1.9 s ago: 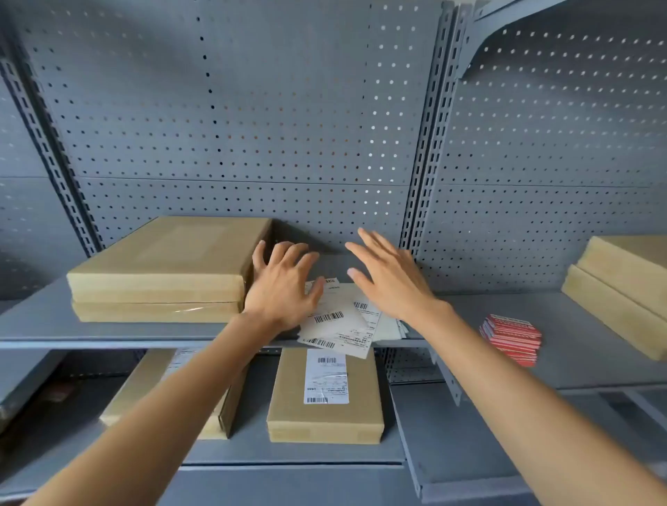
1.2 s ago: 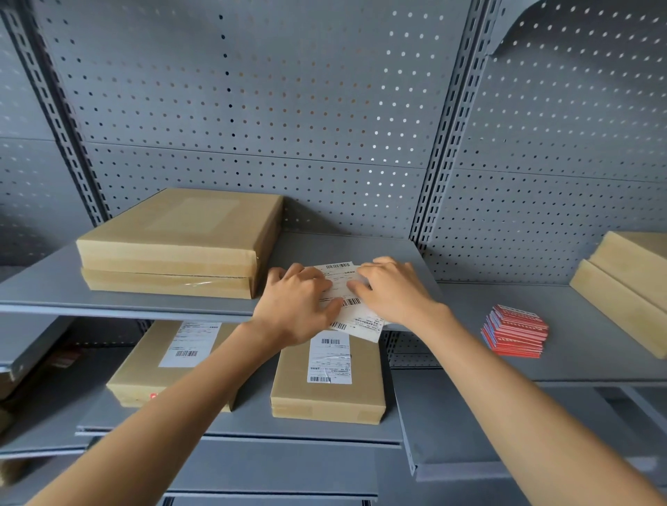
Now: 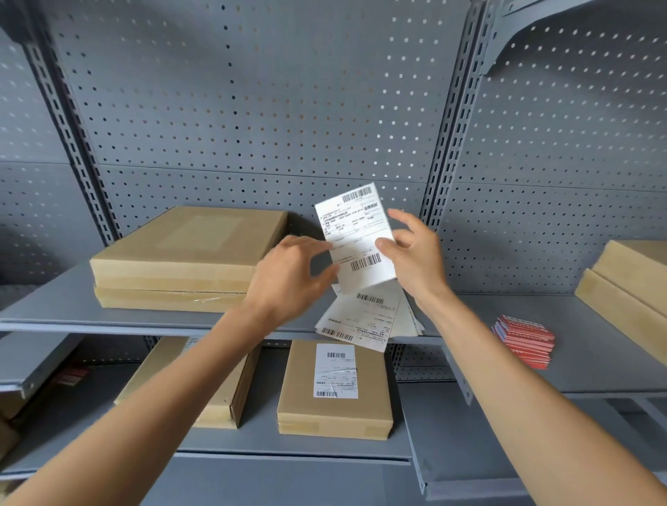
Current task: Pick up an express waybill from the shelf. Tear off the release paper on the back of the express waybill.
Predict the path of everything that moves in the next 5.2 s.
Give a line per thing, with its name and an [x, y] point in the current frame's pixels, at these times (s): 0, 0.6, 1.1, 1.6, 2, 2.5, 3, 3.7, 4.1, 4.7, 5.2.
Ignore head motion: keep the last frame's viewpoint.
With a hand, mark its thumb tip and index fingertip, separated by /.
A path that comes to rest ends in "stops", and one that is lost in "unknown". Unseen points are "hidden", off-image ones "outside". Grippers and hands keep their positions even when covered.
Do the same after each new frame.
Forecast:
white printed express waybill: [354, 237] [314, 118] [237, 92] [153, 89] [152, 96] [168, 100] [168, 101] [173, 129] [169, 182] [159, 181] [161, 173]
left hand: [335, 261]/[331, 240] [283, 160]/[289, 171] [211, 146]/[218, 155] [135, 142]/[141, 152] [132, 144]/[140, 154] [136, 148]/[147, 155] [139, 151]/[150, 154] [142, 152]/[151, 156] [151, 162]/[159, 167] [150, 161]/[152, 166] [152, 168]/[154, 174]
right hand: [380, 240]/[391, 209] [336, 137]/[351, 111] [265, 113]/[279, 93] [185, 110]/[200, 90] [184, 115]/[196, 96] [201, 121]/[214, 101] [202, 123]/[217, 105] [192, 133]/[228, 125] [151, 145]/[155, 157] [162, 160]/[157, 163] [182, 153]/[177, 160]

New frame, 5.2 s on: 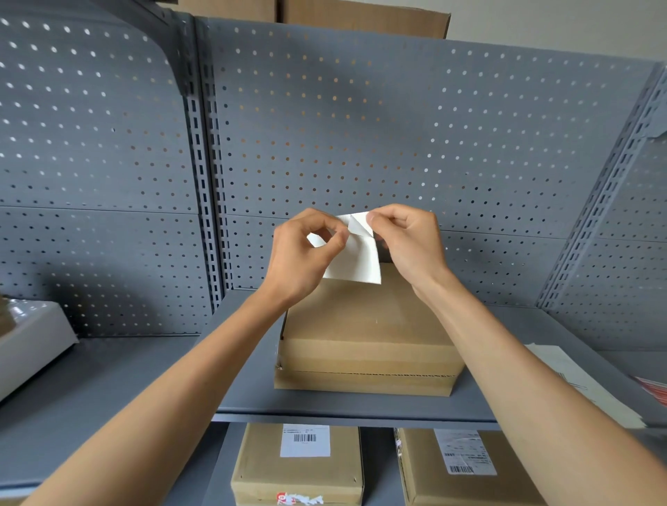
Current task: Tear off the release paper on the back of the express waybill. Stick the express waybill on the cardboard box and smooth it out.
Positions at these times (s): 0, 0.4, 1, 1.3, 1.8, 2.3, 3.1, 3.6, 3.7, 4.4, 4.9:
white printed express waybill: [356, 240] [365, 223] [372, 220] [381, 223] [386, 222] [393, 213] [395, 229] [397, 226] [402, 225] [354, 198] [367, 191]
translucent white release paper: [344, 254] [342, 234] [332, 235] [326, 236] [307, 231] [270, 232] [245, 283] stops
left hand: [341, 233]/[343, 240] [331, 237]/[332, 244] [288, 244]/[292, 250] [275, 245]/[279, 254] [249, 240]/[254, 248] [212, 237]/[218, 239] [258, 257]/[251, 270] [310, 237]/[310, 247] [331, 224]/[332, 235] [354, 193]/[361, 211] [342, 205]/[344, 215]
right hand: [374, 218]/[367, 224] [402, 209]/[394, 211] [417, 208]/[408, 209] [423, 207]/[414, 207] [433, 207]/[426, 208] [443, 211]/[435, 208] [433, 212]/[425, 210] [432, 205]/[423, 203] [429, 203]/[419, 201] [378, 217]/[371, 217] [363, 245]/[356, 239]

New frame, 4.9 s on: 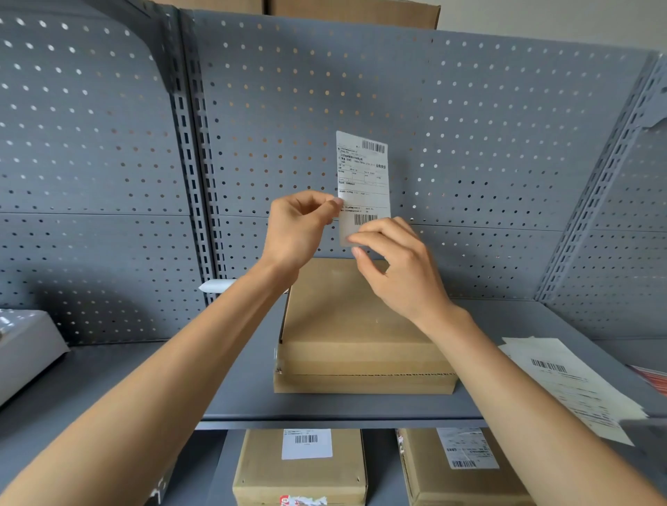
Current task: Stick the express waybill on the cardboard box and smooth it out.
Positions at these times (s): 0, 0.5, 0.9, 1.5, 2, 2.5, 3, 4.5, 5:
white printed express waybill: [364, 188] [355, 192] [341, 204] [355, 217] [366, 258] [367, 276] [366, 280] [365, 292] [366, 292]
left hand: [338, 203]/[340, 213] [321, 207]/[324, 212] [308, 213]/[309, 225] [320, 219]/[319, 234] [333, 262]/[331, 273] [339, 275]/[334, 287] [338, 284]/[334, 293] [338, 289]/[329, 293] [346, 251]/[345, 253]
right hand: [360, 244]/[354, 237] [386, 203]/[382, 201] [380, 206]/[374, 211] [393, 223]/[388, 227] [402, 257]/[402, 267] [400, 277]/[398, 285] [397, 280]/[393, 285] [392, 290]/[399, 291] [378, 262]/[387, 265]

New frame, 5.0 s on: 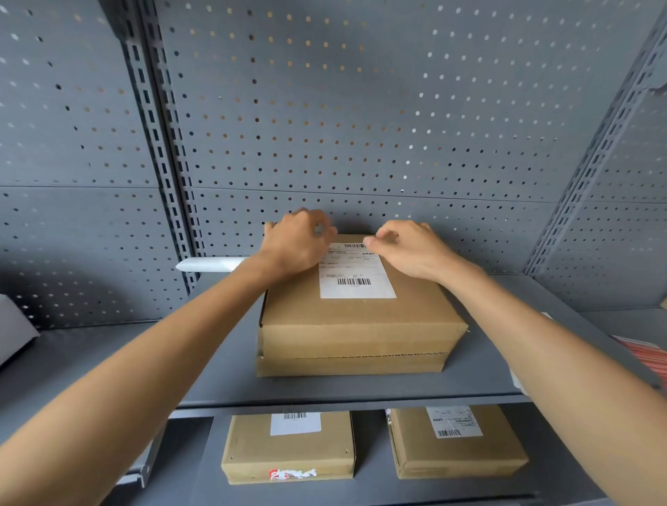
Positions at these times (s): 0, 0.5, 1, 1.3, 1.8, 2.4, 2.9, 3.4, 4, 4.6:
left hand: [332, 226]/[331, 229] [348, 233]/[332, 240] [343, 236]/[333, 236] [331, 235]/[332, 236] [319, 238]/[334, 237] [315, 238]/[333, 240] [352, 256]/[334, 249] [332, 257]/[329, 260] [324, 253]/[330, 257] [344, 263]/[332, 251]
right hand: [366, 237]/[376, 240] [354, 234]/[374, 237] [353, 238]/[375, 234] [357, 237]/[375, 237] [368, 239]/[373, 243] [387, 245]/[377, 249] [351, 254]/[372, 243] [353, 257]/[372, 241] [370, 255]/[372, 242] [363, 260]/[372, 241]

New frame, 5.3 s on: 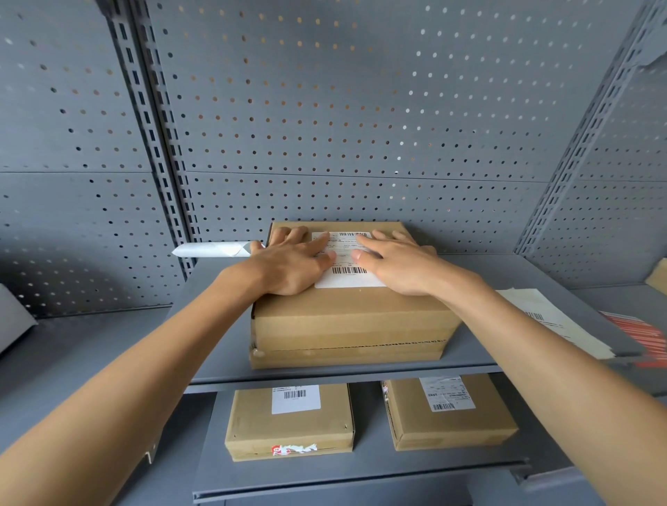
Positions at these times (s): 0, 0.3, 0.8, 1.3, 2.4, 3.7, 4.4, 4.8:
left hand: [331, 249]/[326, 231] [323, 248]/[323, 231] [316, 247]/[321, 242] [359, 267]/[313, 235] [331, 267]/[320, 240] [321, 272]/[317, 243] [343, 248]/[311, 249] [323, 251]/[311, 246]
right hand: [355, 249]/[358, 232] [366, 248]/[360, 233] [376, 246]/[365, 233] [350, 259]/[386, 243] [373, 265]/[376, 234] [384, 279]/[382, 239] [344, 247]/[373, 244] [364, 251]/[373, 242]

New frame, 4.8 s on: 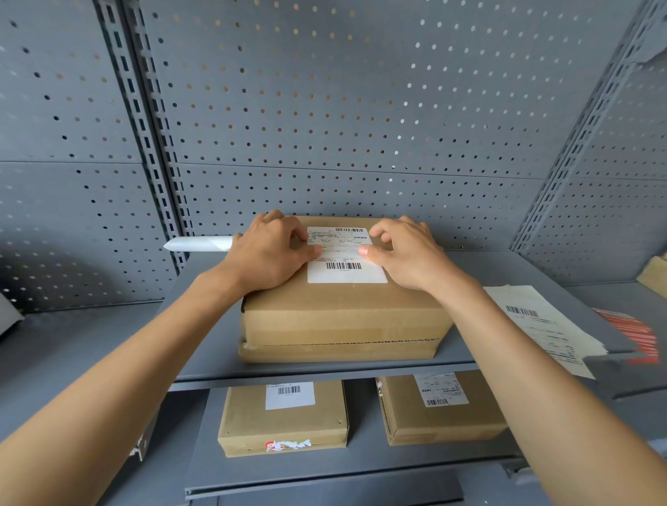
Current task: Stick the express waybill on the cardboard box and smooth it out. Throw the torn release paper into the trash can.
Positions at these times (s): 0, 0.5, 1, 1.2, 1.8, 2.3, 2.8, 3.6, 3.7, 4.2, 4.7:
translucent white release paper: [206, 244] [206, 244] [206, 244] [206, 244] [206, 244] [200, 236] [190, 228] [256, 219] [276, 225] [193, 346] hidden
left hand: [318, 247]/[307, 240] [311, 246]/[307, 242] [260, 219]/[260, 213] [225, 217]/[224, 211] [197, 234]/[197, 217] [206, 243]/[209, 231] [198, 231]/[200, 222] [253, 212]/[253, 200] [260, 217]/[259, 204] [172, 284]/[176, 270] outside
right hand: [360, 246]/[369, 237] [371, 245]/[366, 237] [318, 225]/[314, 217] [281, 218]/[279, 212] [240, 216]/[236, 212] [249, 218]/[244, 217] [245, 221]/[242, 218] [291, 223]/[277, 189] [304, 221]/[287, 198] [232, 270]/[209, 268] outside

